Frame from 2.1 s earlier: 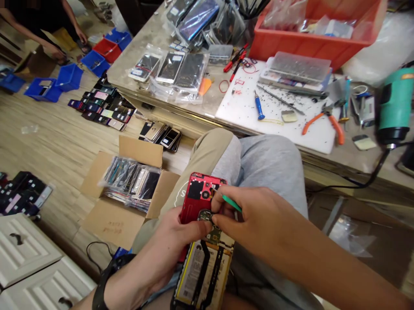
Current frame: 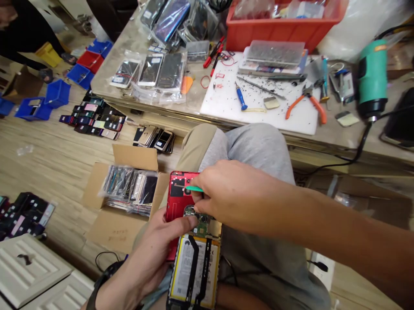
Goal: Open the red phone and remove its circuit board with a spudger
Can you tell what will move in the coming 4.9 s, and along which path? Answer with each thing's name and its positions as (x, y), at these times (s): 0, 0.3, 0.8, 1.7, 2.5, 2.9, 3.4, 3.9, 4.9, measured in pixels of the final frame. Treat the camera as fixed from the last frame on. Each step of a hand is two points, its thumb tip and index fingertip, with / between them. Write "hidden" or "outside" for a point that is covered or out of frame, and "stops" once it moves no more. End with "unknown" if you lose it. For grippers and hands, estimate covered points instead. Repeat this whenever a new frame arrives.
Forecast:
green spudger: (194, 189) (195, 192) (196, 191) (195, 194) (196, 195) (197, 197) stops
right hand: (200, 202)/(205, 203) (202, 204)/(204, 205) (200, 202)/(208, 207) (200, 204)/(211, 212) stops

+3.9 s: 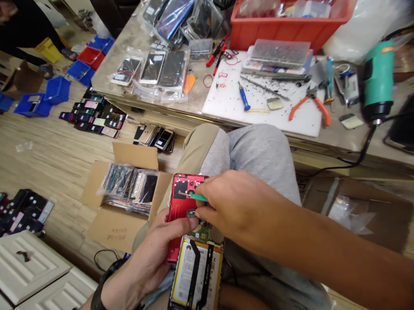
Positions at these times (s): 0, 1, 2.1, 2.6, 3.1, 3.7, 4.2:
green spudger: (199, 197) (201, 197) (200, 201) (200, 201) (200, 201) (203, 197) (255, 174)
left hand: (201, 220)/(196, 209) (200, 225)/(197, 209) (204, 225)/(201, 217) (205, 223)/(202, 213) (205, 222)/(202, 210) (205, 221)/(202, 211) (201, 216)/(198, 207)
right hand: (200, 206)/(209, 213) (201, 205)/(210, 213) (201, 209)/(208, 215) (201, 210)/(209, 216) (201, 210)/(209, 216) (199, 206)/(211, 214) (226, 145)/(224, 183)

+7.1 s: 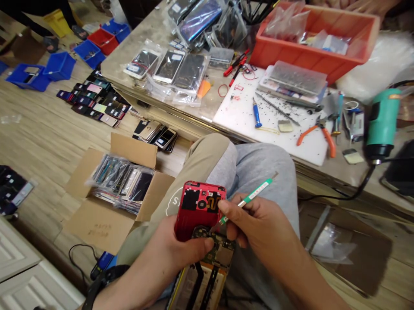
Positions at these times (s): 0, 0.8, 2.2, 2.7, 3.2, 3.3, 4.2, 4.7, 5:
red phone back cover: (194, 219) (195, 219) (181, 180) (186, 179) (189, 179) (189, 179) (193, 180) (193, 182) (195, 185)
opened phone body with battery: (202, 281) (204, 282) (195, 248) (200, 248) (201, 248) (202, 248) (203, 251) (203, 246) (203, 245)
phone circuit board: (215, 246) (216, 244) (197, 206) (202, 205) (202, 205) (203, 205) (206, 208) (208, 210) (210, 212)
green spudger: (248, 199) (237, 208) (284, 203) (269, 194) (274, 199) (276, 201) (327, 183) (253, 184) (252, 186)
left hand: (215, 239)/(217, 216) (222, 242)/(228, 220) (181, 187)/(219, 207) (185, 187)/(224, 209) (186, 184)/(227, 208) (186, 184)/(227, 207) (189, 183)/(222, 206) (192, 190)/(214, 194) (192, 194)/(216, 198)
right hand: (215, 198)/(227, 224) (219, 199)/(229, 234) (252, 190)/(233, 201) (248, 186)/(233, 194) (249, 199)/(240, 198) (248, 198)/(240, 199) (288, 181)/(269, 195) (220, 207)/(228, 202) (217, 212)/(230, 213)

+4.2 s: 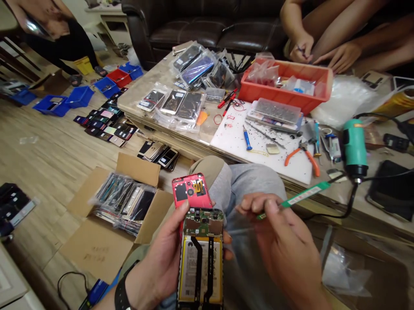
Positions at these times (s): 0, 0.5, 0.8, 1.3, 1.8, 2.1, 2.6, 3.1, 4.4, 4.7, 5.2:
red phone back cover: (193, 198) (193, 200) (194, 202) (196, 202) (200, 201) (201, 201) (199, 199) (200, 201) (200, 217) (198, 224) (198, 228)
opened phone body with battery: (201, 263) (202, 258) (202, 258) (203, 255) (207, 259) (206, 259) (206, 257) (205, 263) (202, 270) (197, 272) (196, 276)
phone circuit board: (204, 223) (206, 225) (207, 226) (208, 226) (210, 224) (211, 223) (210, 219) (209, 223) (206, 248) (205, 252) (205, 259)
green spudger: (294, 200) (242, 201) (241, 203) (242, 203) (244, 202) (247, 200) (255, 200) (259, 223) (242, 234) (245, 245) (248, 255)
left hand: (190, 200)/(218, 221) (192, 207)/(211, 210) (192, 210)/(213, 214) (194, 209)/(215, 216) (198, 203)/(228, 223) (196, 202)/(231, 230) (195, 200)/(229, 223) (195, 201)/(230, 231) (187, 221)/(229, 241) (186, 240)/(221, 235) (188, 252)/(224, 237)
right hand: (267, 199)/(255, 211) (216, 222)/(223, 218) (213, 225)/(224, 228) (214, 222)/(225, 227) (217, 214)/(227, 220) (219, 215)/(228, 222) (231, 207)/(232, 214) (226, 219)/(220, 221) (222, 249)/(223, 245) (221, 255)/(226, 257) (222, 261)/(225, 262)

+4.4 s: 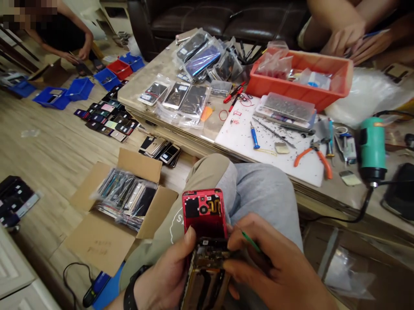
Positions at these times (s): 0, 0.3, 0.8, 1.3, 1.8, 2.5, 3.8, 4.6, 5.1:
red phone back cover: (204, 221) (203, 230) (204, 235) (202, 222) (205, 223) (199, 214) (179, 190) (183, 180) (185, 178)
opened phone body with battery: (207, 280) (203, 285) (202, 289) (204, 282) (206, 285) (208, 279) (205, 251) (206, 244) (209, 238)
phone circuit board: (212, 255) (210, 261) (211, 268) (211, 253) (208, 254) (212, 258) (204, 232) (208, 199) (216, 193)
green spudger: (251, 242) (253, 254) (257, 265) (248, 248) (224, 243) (237, 264) (234, 231) (242, 190) (249, 203)
left hand: (191, 226)/(236, 248) (191, 250)/(228, 242) (193, 264)/(231, 243) (196, 235)/(233, 245) (205, 238)/(232, 245) (196, 227)/(222, 230) (189, 197)/(205, 192) (184, 185)/(222, 197) (188, 180)/(217, 191)
right hand: (228, 256)/(230, 254) (227, 263)/(233, 266) (228, 269)/(233, 272) (225, 250)/(221, 247) (219, 242)/(213, 253) (228, 261)/(226, 264) (228, 232)/(216, 231) (221, 201)/(220, 197) (228, 201)/(225, 200)

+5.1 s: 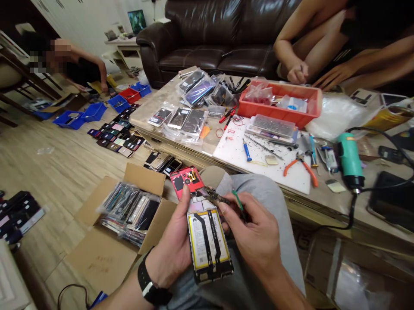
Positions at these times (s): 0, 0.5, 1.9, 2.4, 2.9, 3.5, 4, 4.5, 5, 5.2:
red phone back cover: (188, 185) (191, 184) (184, 188) (180, 186) (187, 190) (193, 189) stops
opened phone body with battery: (208, 236) (208, 233) (214, 238) (212, 232) (206, 241) (206, 244) (206, 245) (207, 243) stops
phone circuit board: (213, 197) (213, 196) (217, 207) (214, 203) (213, 189) (214, 211) (215, 211) (215, 210) (221, 196) (225, 202)
green spudger: (239, 204) (242, 200) (237, 185) (235, 185) (224, 160) (211, 180) (210, 180) (214, 177) (249, 190) (257, 199)
left hand: (190, 187)/(214, 196) (193, 185)/(217, 195) (212, 206)/(215, 196) (208, 194)/(210, 190) (198, 194)/(217, 209) (205, 201)/(221, 216) (206, 201)/(221, 216) (204, 200)/(221, 215) (201, 198)/(222, 209) (203, 198)/(219, 203)
right hand: (223, 203)/(221, 202) (224, 198)/(222, 198) (219, 198)/(218, 185) (220, 195)/(218, 183) (215, 177)/(207, 174) (213, 196)/(200, 198) (213, 195)/(202, 200) (214, 195)/(203, 195) (227, 196)/(226, 195) (227, 204)/(231, 201)

